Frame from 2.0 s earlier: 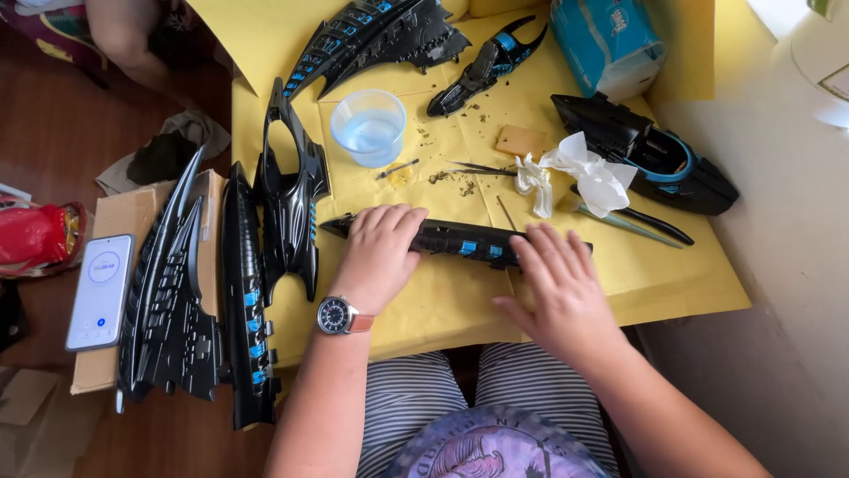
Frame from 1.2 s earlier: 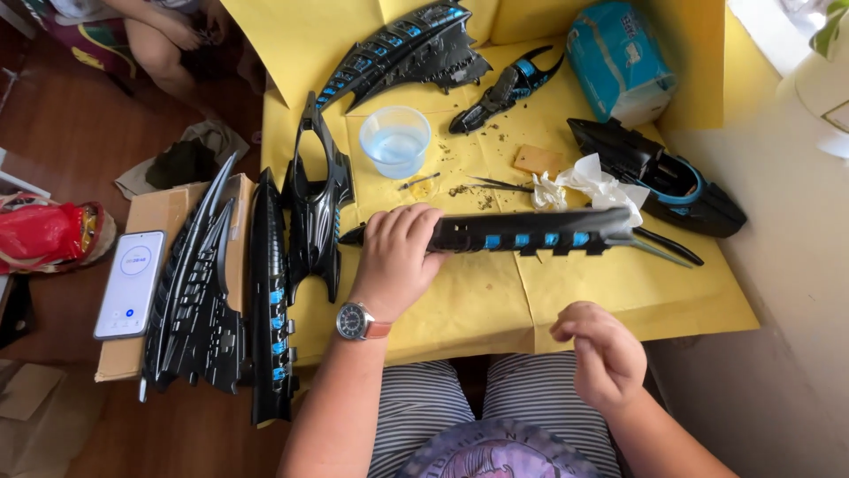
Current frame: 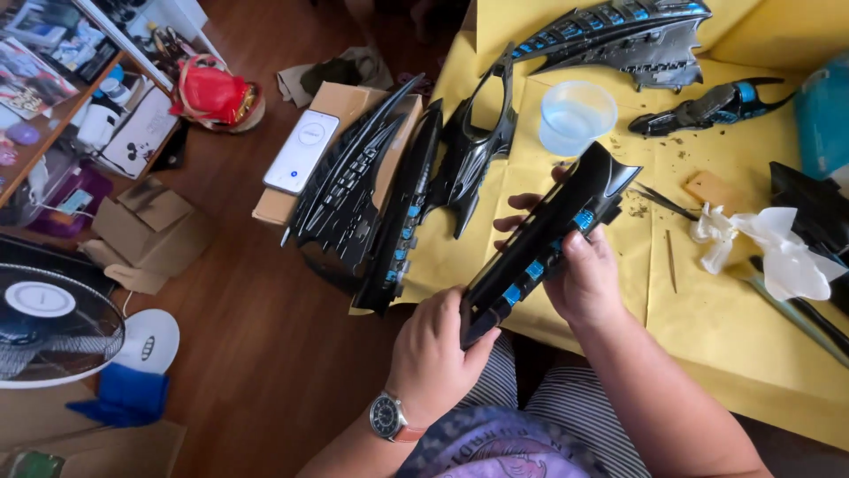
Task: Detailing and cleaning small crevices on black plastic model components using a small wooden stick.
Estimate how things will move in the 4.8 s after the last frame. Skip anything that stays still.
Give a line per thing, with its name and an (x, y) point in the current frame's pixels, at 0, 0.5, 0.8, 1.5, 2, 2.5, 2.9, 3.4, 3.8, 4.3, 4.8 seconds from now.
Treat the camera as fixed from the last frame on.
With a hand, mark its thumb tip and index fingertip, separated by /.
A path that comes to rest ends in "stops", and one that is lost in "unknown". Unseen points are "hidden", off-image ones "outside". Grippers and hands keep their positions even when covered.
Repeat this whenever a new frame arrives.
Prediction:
long black model part with blue squares and pointed tip: (504, 281) (689, 247) (780, 239) (701, 111) (720, 119) (653, 75) (591, 44) (563, 40) (617, 59) (591, 53) (581, 61)
small wooden stick: (670, 260) (670, 260) (670, 260) (670, 260) (670, 260) (670, 260) (661, 244) (679, 243) (663, 191) (639, 115) (607, 113)
left hand: (495, 328)/(465, 293) (637, 283)/(625, 230) (707, 259)/(719, 206) (684, 160)/(684, 107) (690, 153)/(688, 136) (637, 125)/(645, 101) (580, 90)/(603, 62) (563, 87)/(584, 50) (609, 113)/(613, 77) (588, 91)/(589, 49) (583, 89)/(577, 51)
right hand: (569, 239)/(555, 173) (835, 216)/(827, 141) outside (711, 140)/(733, 97) (736, 131)/(723, 105) (686, 247)/(705, 218) (669, 267)/(674, 245) (677, 269)/(690, 239) (684, 247)/(688, 239) (649, 112)/(649, 104) (606, 116)/(603, 111)

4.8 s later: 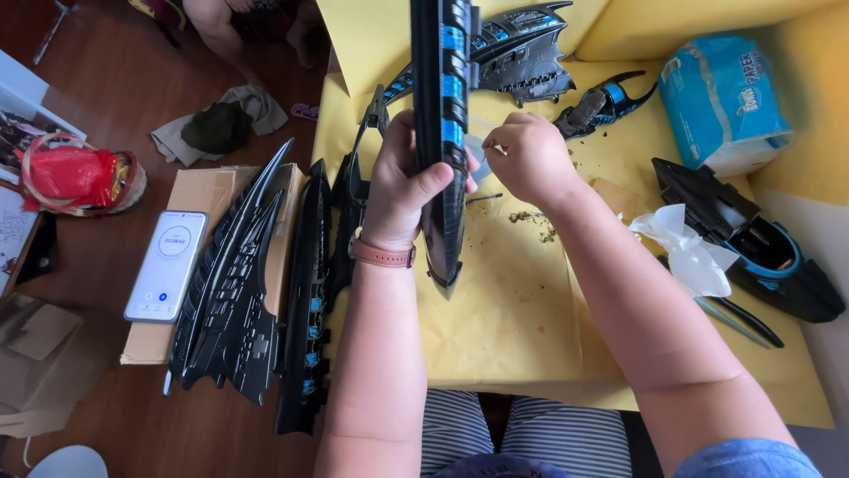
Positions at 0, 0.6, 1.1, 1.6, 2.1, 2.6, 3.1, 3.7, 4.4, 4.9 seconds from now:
long black model part with blue squares and pointed tip: (442, 133) (507, 164) (564, 187) (567, 186) (557, 190) (565, 236) (548, 314) (536, 311) (549, 313) (548, 311)
small wooden stick: (494, 147) (640, 148) (705, 180) (699, 180) (689, 183) (789, 295) (714, 355) (638, 352) stops
left hand: (451, 166)/(436, 120) (512, 195)/(501, 148) (581, 229)/(554, 185) (583, 226)/(556, 182) (575, 226)/(552, 186) (561, 270)/(572, 217) (545, 337)/(558, 294) (542, 343)/(545, 285) (549, 341)/(557, 288) (548, 340)/(556, 289)
right hand: (494, 149)/(490, 145) (660, 148)/(643, 146) (680, 193)/(687, 190) (666, 189)/(669, 190) (659, 185)/(656, 194) (765, 287)/(763, 281) (694, 342)/(698, 346) (612, 340)/(623, 347) stops

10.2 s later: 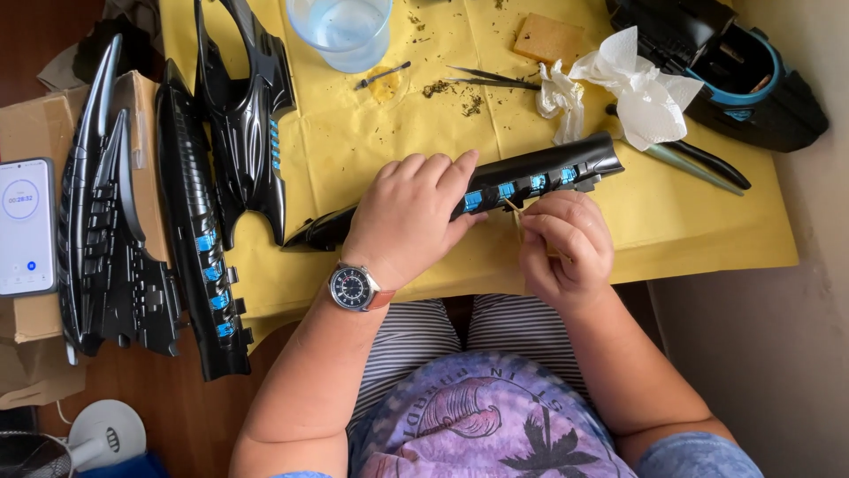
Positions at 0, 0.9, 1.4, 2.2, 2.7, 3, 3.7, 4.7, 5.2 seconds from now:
small wooden stick: (524, 216) (521, 218) (516, 218) (524, 212) (526, 215) (553, 217) (545, 221) stops
right hand: (529, 220)/(522, 221) (534, 218)/(521, 222) (528, 221)/(516, 225) (544, 214)/(526, 217) (543, 216)/(530, 222) (544, 211)/(541, 210) (534, 213)/(534, 211) stops

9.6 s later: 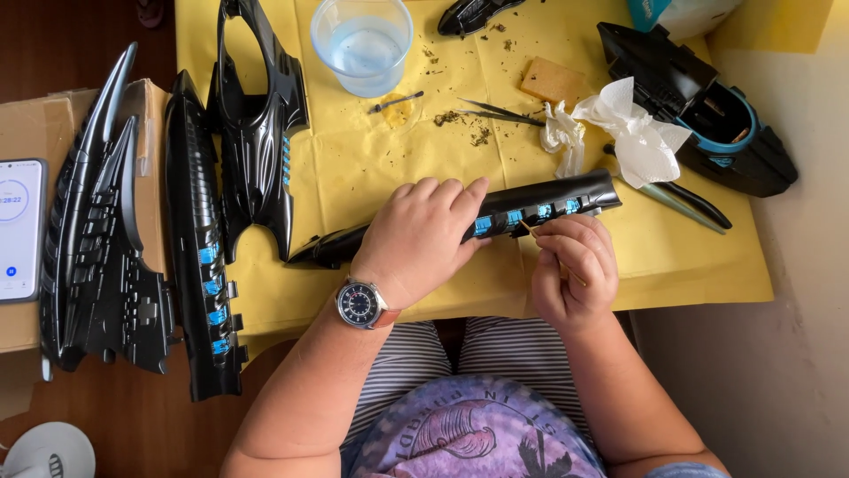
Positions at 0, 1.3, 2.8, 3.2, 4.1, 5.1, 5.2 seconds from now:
small wooden stick: (550, 250) (548, 232) stops
left hand: (475, 243)/(483, 181) (475, 220)/(479, 193) stops
right hand: (552, 239)/(540, 241) (553, 214)/(532, 221) stops

